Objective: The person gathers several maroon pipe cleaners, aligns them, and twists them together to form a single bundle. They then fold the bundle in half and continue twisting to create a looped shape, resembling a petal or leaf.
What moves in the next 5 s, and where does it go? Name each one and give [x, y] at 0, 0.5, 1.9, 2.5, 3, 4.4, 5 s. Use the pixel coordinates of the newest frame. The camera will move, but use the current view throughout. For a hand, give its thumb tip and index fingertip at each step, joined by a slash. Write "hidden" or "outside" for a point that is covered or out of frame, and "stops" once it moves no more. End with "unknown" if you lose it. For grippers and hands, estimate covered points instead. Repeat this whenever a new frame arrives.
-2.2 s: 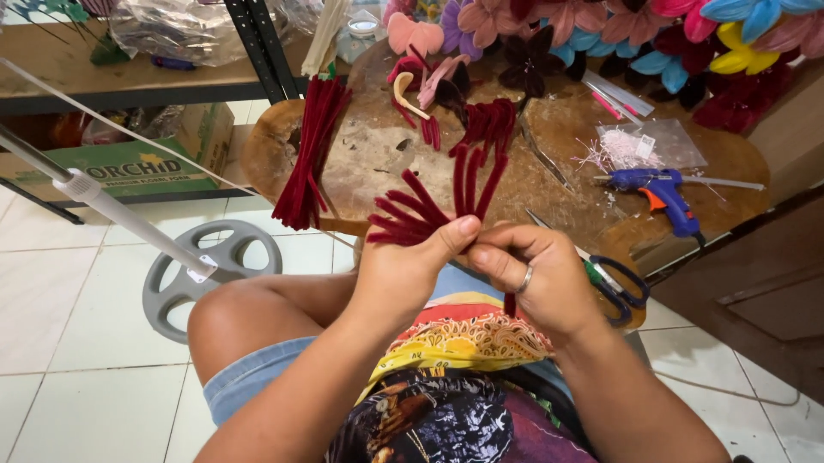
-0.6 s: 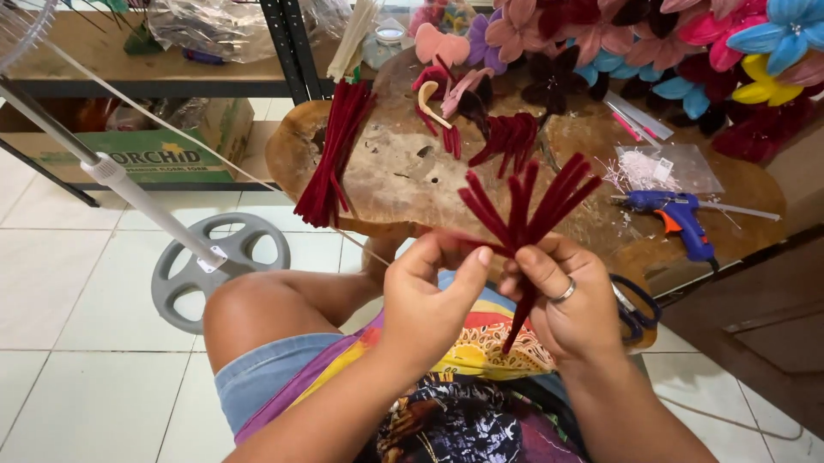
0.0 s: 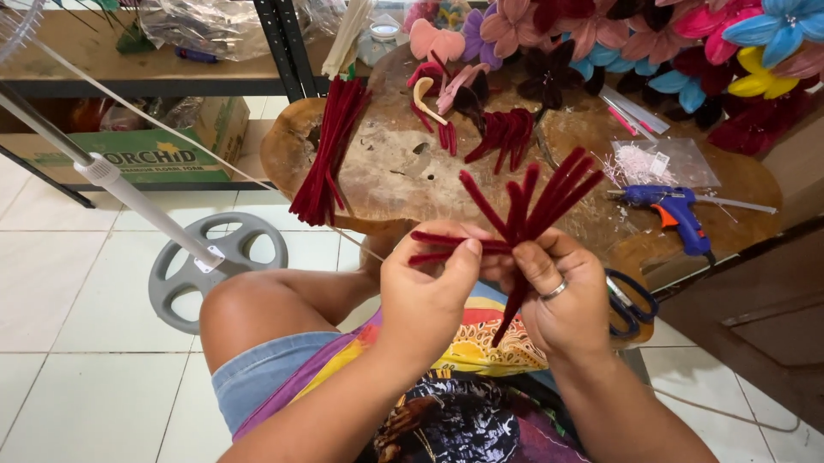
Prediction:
maroon pipe cleaner petal bundle: [518, 231] [506, 235] [478, 225] [490, 224] [476, 229] [469, 223] [449, 210]
left hand: [477, 240]/[479, 238] [502, 247]/[488, 218] [486, 233]/[495, 250] [520, 237]/[515, 250] [480, 246]/[476, 234] [483, 241]/[479, 231] [453, 210]/[449, 209]
right hand: [512, 243]/[514, 246] [513, 251]/[516, 259] [491, 257]/[488, 256] [497, 245]/[493, 257] [487, 256]/[485, 248] [491, 244]/[499, 241] [490, 246]/[474, 249]

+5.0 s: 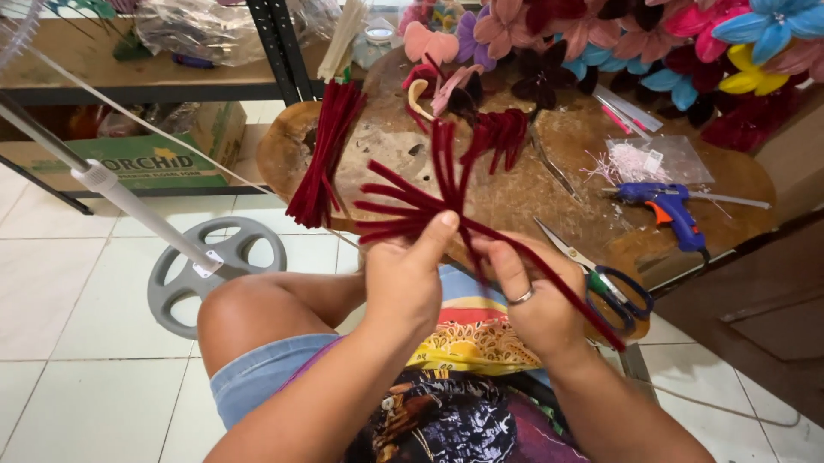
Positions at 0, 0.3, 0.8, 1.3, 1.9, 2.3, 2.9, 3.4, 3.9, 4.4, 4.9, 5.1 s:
maroon pipe cleaner petal bundle: [445, 208] [444, 208] [449, 210] [461, 217] [460, 209] [463, 217] [469, 209] [479, 226] [484, 238] [495, 239] [503, 227] [521, 210]
left hand: [450, 208]/[445, 208] [450, 213]/[443, 207] [460, 218]/[450, 210] [465, 233]/[473, 237] [460, 224]/[462, 248] [462, 231]/[467, 235] [471, 228]/[463, 221] [469, 245]/[468, 268] [473, 253]/[477, 258] [487, 260]/[491, 264] [486, 263]/[470, 241] [502, 332]/[511, 327]
right hand: [486, 243]/[471, 247] [514, 244]/[512, 203] [472, 235]/[472, 230] [474, 238]/[482, 233] [478, 236]/[475, 234] [485, 236]/[484, 235] [474, 227]/[478, 237] [490, 229]/[496, 230] [488, 256]/[497, 239] [491, 268]/[487, 236] [513, 226]/[497, 218] [541, 210]/[532, 243]

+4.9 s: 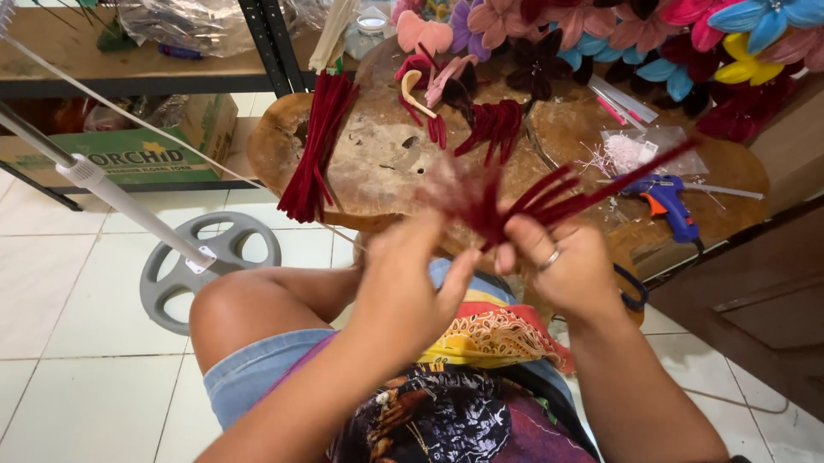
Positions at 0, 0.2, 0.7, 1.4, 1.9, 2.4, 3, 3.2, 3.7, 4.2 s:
maroon pipe cleaner petal bundle: [497, 219] [515, 201] [501, 209] [496, 220] [491, 233] [491, 231] [506, 237] [489, 235] [490, 229] [484, 230]
left hand: [479, 257]/[463, 233] [496, 326]/[505, 321] [473, 249]/[473, 234] [464, 240]/[466, 223] [455, 241]/[464, 240] [473, 250]/[471, 260] [488, 263]/[487, 287] [474, 247]/[484, 259] [481, 243]/[486, 251] [479, 237]/[488, 255]
right hand: [506, 218]/[491, 210] [536, 202]/[526, 235] [494, 227]/[495, 236] [480, 237]/[495, 243] [463, 242]/[470, 213] [493, 230]/[459, 205] [494, 228]/[467, 213] [481, 241]/[466, 196] [497, 235]/[496, 230] [508, 231]/[499, 223]

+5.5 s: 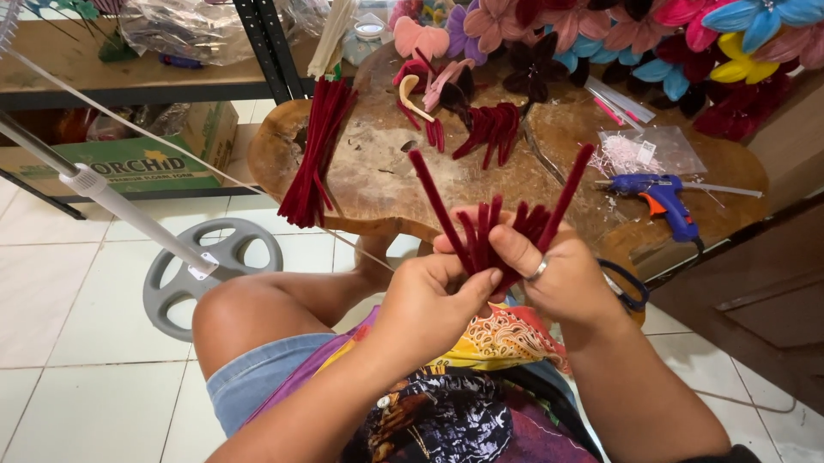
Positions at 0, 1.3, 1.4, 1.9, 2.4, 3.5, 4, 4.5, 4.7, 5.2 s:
maroon pipe cleaner petal bundle: [497, 244] [505, 246] [505, 247] [510, 245] [514, 249] [520, 238] [519, 246] [530, 258] [526, 264] [511, 257]
left hand: [499, 272]/[498, 290] [482, 280]/[477, 295] [481, 279]/[479, 295] [483, 282]/[501, 276] [477, 264]/[489, 288] [471, 284]/[495, 284] [476, 273]/[494, 298] [486, 298]/[505, 325] [480, 293]/[496, 326] [472, 293]/[485, 326]
right hand: [481, 226]/[454, 209] [492, 222]/[479, 223] [496, 218]/[480, 218] [501, 213]/[481, 213] [505, 224]/[488, 219] [511, 217]/[497, 203] [508, 230]/[489, 226] [523, 247]/[505, 242] [509, 254]/[494, 250] [495, 245]/[484, 240]

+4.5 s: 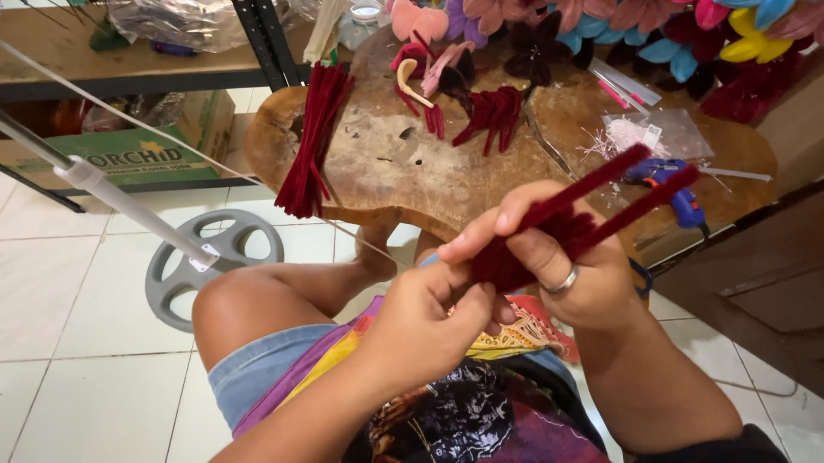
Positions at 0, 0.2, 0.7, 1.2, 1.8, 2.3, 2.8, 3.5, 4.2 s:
maroon pipe cleaner petal bundle: [533, 244] [529, 251] [513, 244] [516, 234] [516, 240] [498, 265] [473, 293] [459, 277] [462, 267]
left hand: [487, 286]/[507, 314] [481, 282]/[497, 315] [473, 281]/[487, 315] [479, 272]/[494, 296] [494, 284]/[482, 310] [490, 297]/[502, 292] [495, 297]/[498, 310] [470, 273]/[474, 282] [475, 269]/[487, 275]
right hand: [525, 233]/[506, 228] [511, 240]/[496, 236] [496, 231]/[484, 226] [497, 219]/[486, 212] [492, 227]/[485, 213] [493, 272]/[471, 277] [472, 259]/[464, 272] [498, 257]/[471, 216] [500, 271]/[504, 254]

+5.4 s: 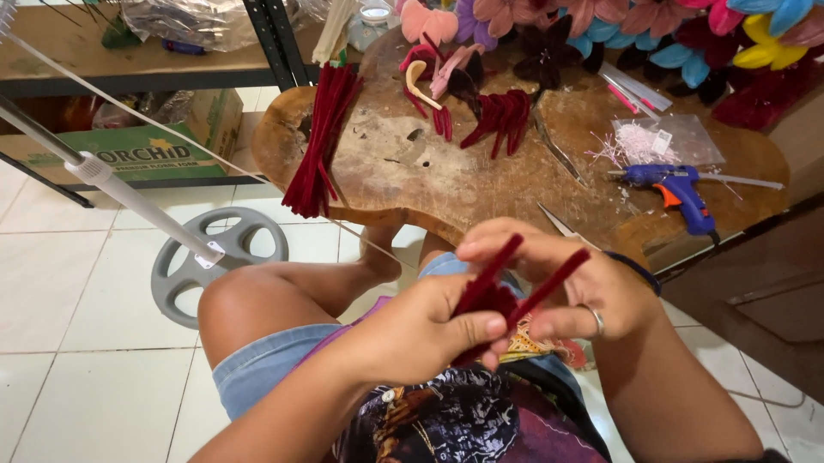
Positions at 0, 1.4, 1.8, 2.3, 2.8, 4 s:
left hand: [508, 320]/[500, 342] [500, 317]/[488, 352] [506, 329]/[493, 360] [504, 326]/[495, 354] [504, 320]/[495, 353] [486, 302]/[496, 306]
right hand: [535, 328]/[469, 257] [479, 293]/[463, 283] [484, 297]/[461, 278] [488, 308]/[471, 296] [475, 298]/[468, 296] [504, 315]/[489, 287]

